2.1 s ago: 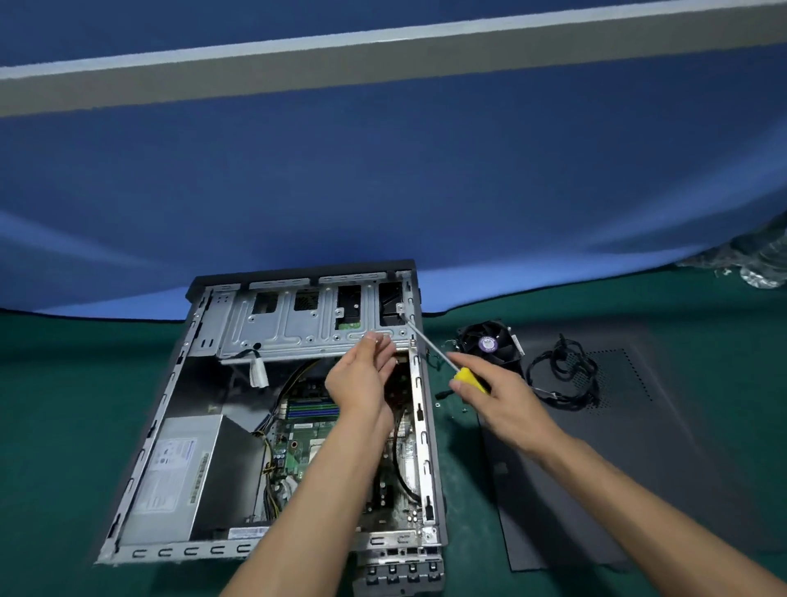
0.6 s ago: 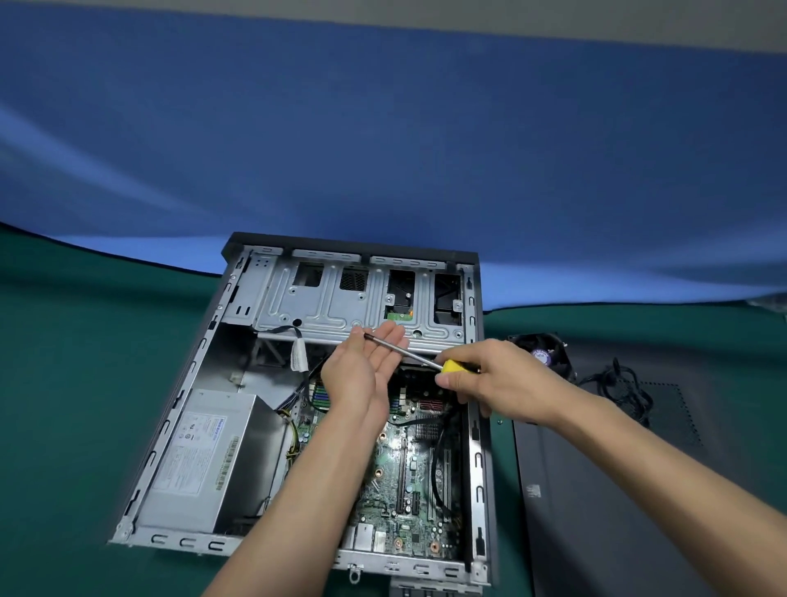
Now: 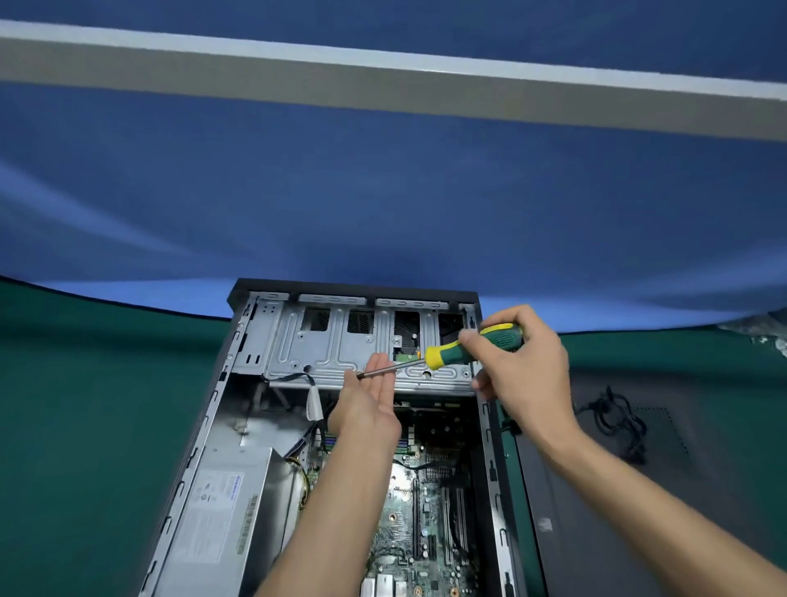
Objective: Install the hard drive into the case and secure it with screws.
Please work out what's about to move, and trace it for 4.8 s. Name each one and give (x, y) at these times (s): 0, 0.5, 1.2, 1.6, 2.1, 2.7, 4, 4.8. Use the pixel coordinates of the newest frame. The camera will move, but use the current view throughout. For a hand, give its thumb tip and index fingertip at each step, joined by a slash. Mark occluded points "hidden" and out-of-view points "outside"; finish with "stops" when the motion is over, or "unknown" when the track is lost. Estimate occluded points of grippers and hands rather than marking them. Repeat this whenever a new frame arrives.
green and yellow screwdriver: (435, 357) (458, 359) (455, 341) (458, 343) (442, 337) (435, 347) (404, 333) (399, 351)
small silver screw: (359, 375) (400, 371) (392, 361) (397, 360) (380, 354) (381, 374) (381, 382) (377, 396)
left hand: (356, 370)/(374, 365) (408, 363)/(420, 361) (425, 383)/(397, 394) (429, 387)/(410, 388) (427, 386)/(404, 383) (425, 387)/(406, 386) (425, 385)/(407, 383) (419, 380)/(406, 387)
right hand: (463, 331)/(485, 331) (489, 324)/(510, 337) (484, 305)/(506, 314) (486, 310)/(506, 318) (468, 306)/(488, 314) (453, 311)/(474, 318) (402, 287)/(416, 283) (400, 318)/(409, 293)

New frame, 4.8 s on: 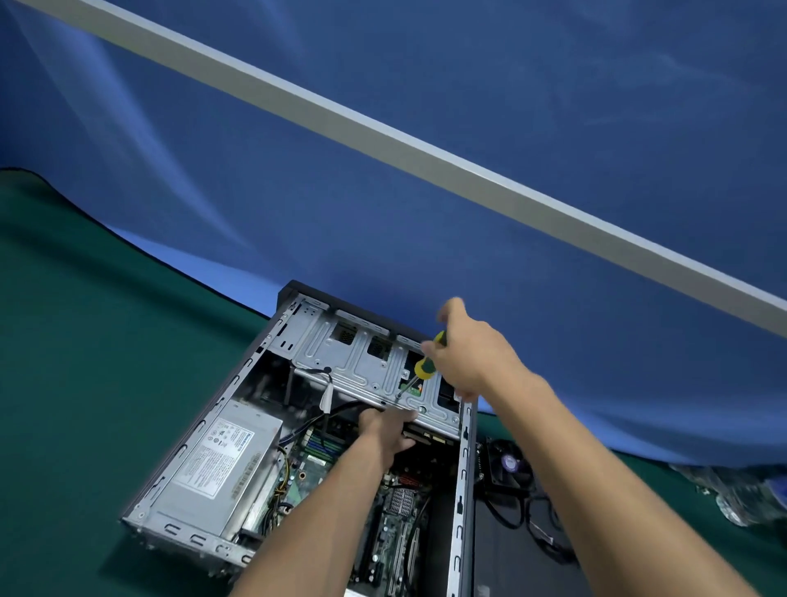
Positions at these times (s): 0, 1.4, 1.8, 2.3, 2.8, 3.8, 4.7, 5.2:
right hand: (434, 342)/(446, 328) (433, 334)/(445, 330) (442, 326)/(473, 331) (455, 330)/(477, 347) (435, 328)/(455, 335) (445, 336)/(463, 334) (455, 341)/(470, 351) (456, 343)/(466, 349)

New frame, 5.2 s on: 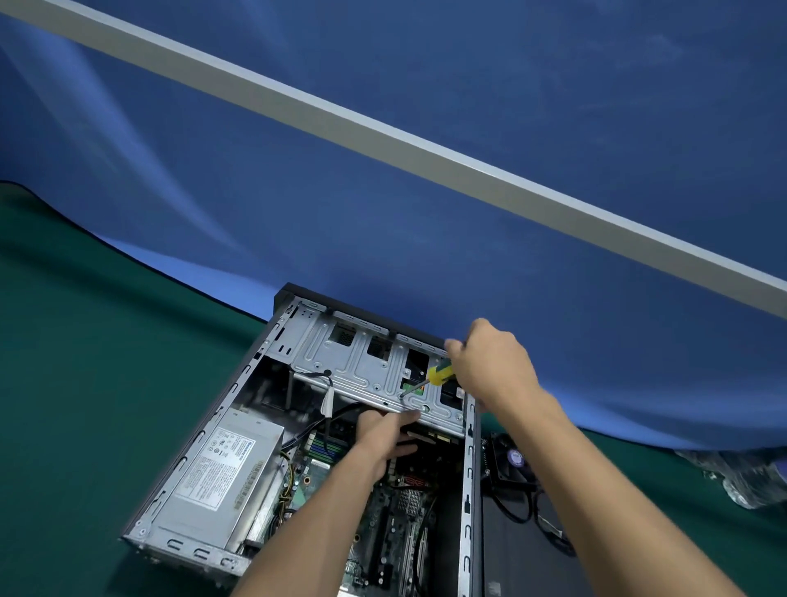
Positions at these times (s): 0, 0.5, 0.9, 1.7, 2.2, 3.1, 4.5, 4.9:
green and yellow screwdriver: (435, 374) (435, 389) (481, 443) (476, 508) (472, 501) (551, 443) (498, 433) (479, 441)
left hand: (422, 412)/(409, 420) (422, 413)/(410, 421) (420, 414)/(410, 424) (435, 419)/(425, 439) (435, 419)/(429, 442) (510, 425)/(518, 438) (408, 391)/(422, 400) (397, 398)/(409, 405)
right hand: (457, 341)/(468, 347) (452, 372)/(467, 371) (474, 457)/(492, 469) (472, 513)/(470, 518) (464, 507)/(471, 514) (515, 433)/(515, 439) (490, 438)/(484, 416) (470, 446)/(465, 420)

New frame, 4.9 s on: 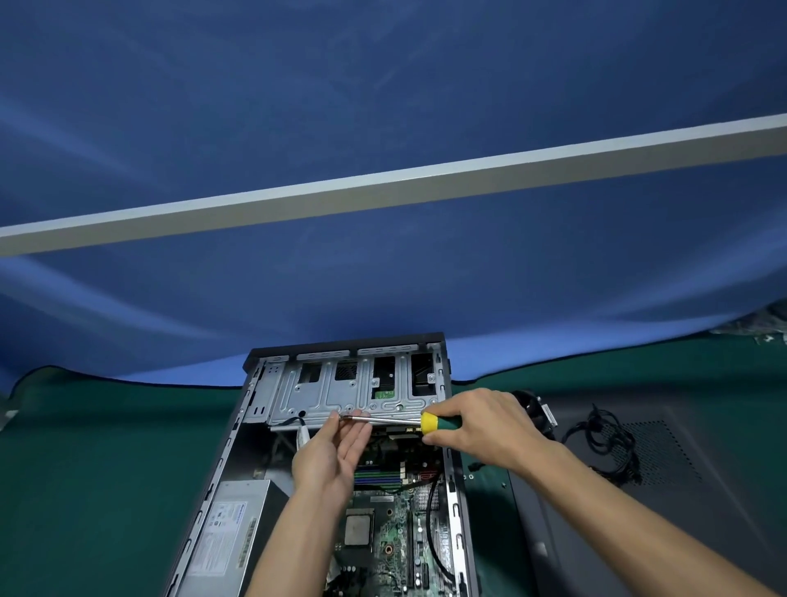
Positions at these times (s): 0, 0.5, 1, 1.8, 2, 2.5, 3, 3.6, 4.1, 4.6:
green and yellow screwdriver: (429, 422) (423, 428) (386, 423) (393, 461) (394, 467) (394, 474) (401, 502) (416, 547) (419, 556) (419, 560)
small silver screw: (343, 417) (345, 432) (337, 455) (370, 492) (373, 496) (372, 500) hidden hidden hidden hidden
left hand: (342, 416)/(352, 417) (345, 427)/(352, 435) (345, 454)/(350, 459) (386, 490)/(392, 493) (389, 494)/(400, 494) (385, 496)/(404, 498) (356, 507)/(357, 518) (379, 502)/(386, 512) (379, 494)/(376, 521) (378, 497)/(377, 521)
right hand: (416, 432)/(415, 407) (408, 441)/(422, 434) (398, 397)/(413, 393) (401, 431)/(410, 431) (401, 440)/(409, 440) (402, 444)/(411, 450) (407, 469)/(416, 473) (412, 506)/(422, 508) (410, 517)/(420, 516) (409, 520)/(419, 520)

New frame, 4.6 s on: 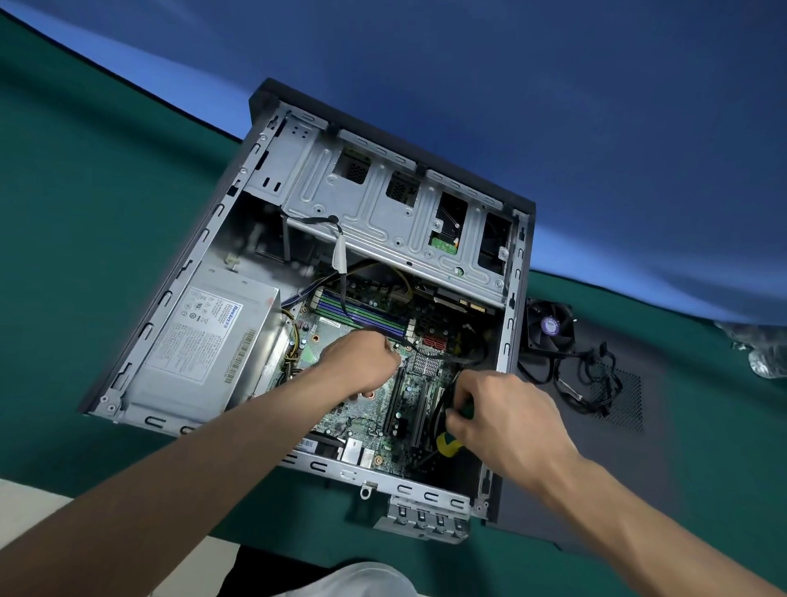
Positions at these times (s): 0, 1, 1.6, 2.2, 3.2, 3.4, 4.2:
right hand: (444, 402)/(459, 407) (446, 422)/(462, 409) (446, 431)/(451, 395) (438, 420)/(458, 399) (420, 430)/(436, 400) (453, 416)/(461, 401) (444, 441)/(452, 405)

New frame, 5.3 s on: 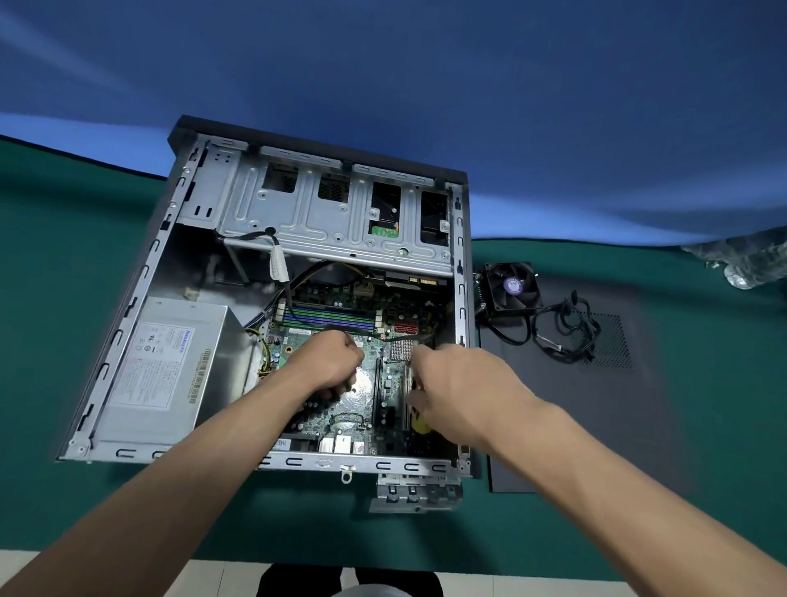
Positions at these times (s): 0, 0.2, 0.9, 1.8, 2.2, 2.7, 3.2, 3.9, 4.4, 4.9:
green and yellow screwdriver: (421, 423) (426, 422) (422, 430) (423, 426) (424, 424) (457, 355) (522, 320) (456, 341) (454, 336) (503, 328)
left hand: (356, 351)/(354, 371) (356, 350)/(354, 370) (355, 349)/(357, 369) (356, 349)/(356, 368) (353, 352)/(351, 379) (351, 355)/(340, 372) (450, 329)/(449, 349) (467, 325)/(480, 337) (466, 323)/(478, 337) (475, 310)/(476, 337)
right hand: (416, 390)/(422, 370) (417, 402)/(424, 369) (405, 399)/(425, 382) (410, 405)/(403, 367) (430, 388)/(441, 386) (480, 344)/(475, 324) (502, 328)/(510, 343) (444, 343)/(443, 347) (445, 335)/(453, 355) (481, 321)/(486, 341)

